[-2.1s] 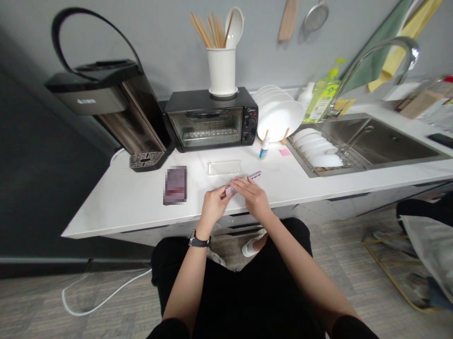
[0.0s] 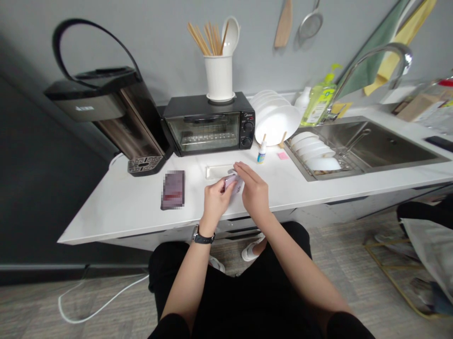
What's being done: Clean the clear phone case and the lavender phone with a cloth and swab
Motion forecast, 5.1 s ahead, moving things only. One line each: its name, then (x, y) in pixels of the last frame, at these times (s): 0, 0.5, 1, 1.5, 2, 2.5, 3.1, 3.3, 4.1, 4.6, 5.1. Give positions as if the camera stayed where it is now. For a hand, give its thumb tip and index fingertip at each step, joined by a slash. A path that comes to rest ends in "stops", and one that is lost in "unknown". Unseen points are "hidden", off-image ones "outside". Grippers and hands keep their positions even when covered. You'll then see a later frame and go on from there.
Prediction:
small gray cleaning cloth: (234, 172) (229, 173) (229, 172) (230, 170) (226, 173) (231, 171) (225, 172) (225, 172) (223, 173) (232, 169) (223, 172)
left hand: (234, 183)/(230, 192) (232, 181)/(227, 192) (230, 182)/(226, 193) (233, 180)/(226, 191) (229, 183)/(223, 194) (232, 180)/(226, 191) (226, 185)/(224, 192) (230, 181)/(224, 192) (228, 185)/(223, 193) (233, 182)/(226, 191) (225, 188)/(222, 195)
right hand: (245, 180)/(230, 165) (241, 179)/(225, 166) (233, 182)/(218, 170) (245, 177)/(228, 165) (230, 182)/(212, 176) (244, 176)/(227, 163) (222, 185)/(208, 182) (234, 177)/(216, 172) (224, 184)/(209, 179) (242, 176)/(227, 163) (220, 186)/(206, 182)

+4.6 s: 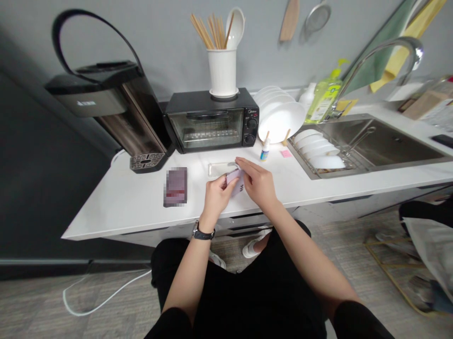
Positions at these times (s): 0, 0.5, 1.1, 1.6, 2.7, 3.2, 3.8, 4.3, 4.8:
left hand: (236, 180)/(230, 189) (228, 186)/(225, 193) (237, 180)/(229, 190) (231, 183)/(226, 193) stops
right hand: (246, 174)/(231, 161) (223, 184)/(210, 180) (248, 174)/(234, 161) (227, 182)/(213, 178) (236, 179)/(220, 170) (227, 177)/(216, 171) (243, 172)/(230, 162) (234, 183)/(218, 173) (229, 179)/(219, 171)

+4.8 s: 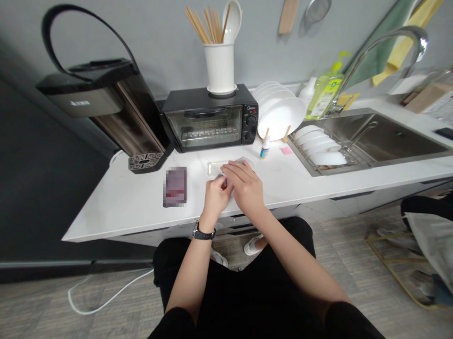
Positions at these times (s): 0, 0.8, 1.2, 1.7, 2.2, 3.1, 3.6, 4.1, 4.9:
small gray cleaning cloth: (236, 165) (233, 167) (231, 169) (224, 175) (237, 169) (226, 171) (229, 170) (230, 174) (225, 176)
right hand: (229, 178)/(218, 170) (227, 181)/(213, 172) (241, 175)/(227, 165) (224, 180)/(212, 176) (241, 172)/(230, 164) (226, 179)/(212, 171) (223, 181)/(212, 177) (236, 175)/(224, 169) (224, 184)/(211, 177)

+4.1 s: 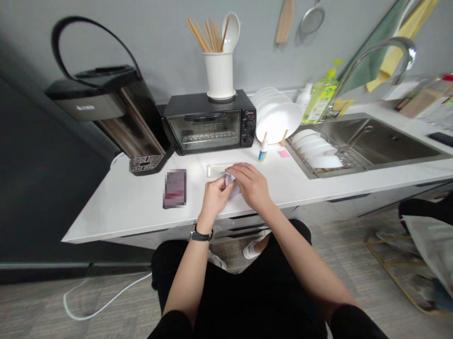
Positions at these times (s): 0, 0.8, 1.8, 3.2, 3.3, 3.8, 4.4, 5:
lavender phone: (232, 185) hidden (233, 188) (238, 191) (241, 190) (242, 186) (237, 189) (242, 190)
small gray cleaning cloth: (229, 175) (224, 177) (236, 181) (252, 179) (255, 177) (233, 189) (242, 181) (256, 179)
right hand: (234, 177)/(222, 171) (223, 185)/(210, 179) (241, 180)/(230, 178) (250, 188)/(242, 176) (258, 184)/(251, 172) (232, 198)/(223, 185) (242, 190)/(235, 179) (257, 184)/(250, 174)

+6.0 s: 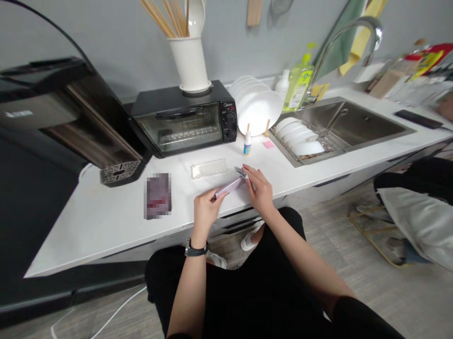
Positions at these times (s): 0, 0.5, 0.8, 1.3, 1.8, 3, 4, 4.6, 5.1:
small gray cleaning cloth: (242, 172) (219, 195) (239, 174) (215, 193) (243, 171) (216, 192) (219, 189) (231, 181) (245, 172)
left hand: (227, 193)/(226, 192) (218, 200)/(221, 204) (227, 193)/(227, 193) (217, 198)/(221, 202) (227, 193)/(228, 192) (216, 199)/(219, 205) (216, 199)/(220, 204) (223, 194)/(226, 196) (226, 192)/(227, 191)
right hand: (248, 179)/(240, 168) (222, 201)/(209, 192) (243, 183)/(234, 174) (219, 201)/(209, 188) (248, 180)/(239, 169) (219, 203)/(208, 191) (219, 202)/(208, 193) (233, 192)/(222, 181) (245, 183)/(236, 174)

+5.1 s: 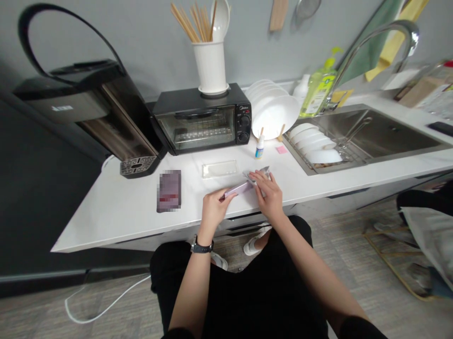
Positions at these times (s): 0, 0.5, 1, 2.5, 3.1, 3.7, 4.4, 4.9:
lavender phone: (239, 189) (241, 186) (239, 190) (235, 192) (238, 190) (238, 190) (220, 185) (229, 186)
small gray cleaning cloth: (255, 175) (227, 190) (254, 176) (248, 181) (255, 174) (261, 174) (266, 181) (259, 175)
left hand: (235, 194)/(235, 193) (224, 199)/(227, 204) (235, 194)/(235, 194) (233, 194)/(234, 197) (234, 195)/(233, 196) (235, 195)/(234, 196) (220, 181)/(214, 183) (232, 183)/(227, 188)
right hand: (255, 187)/(245, 176) (229, 202)/(218, 190) (258, 186)/(250, 174) (249, 191)/(239, 181) (251, 187)/(243, 176) (257, 185)/(248, 177) (273, 176)/(275, 190) (264, 177)/(254, 175)

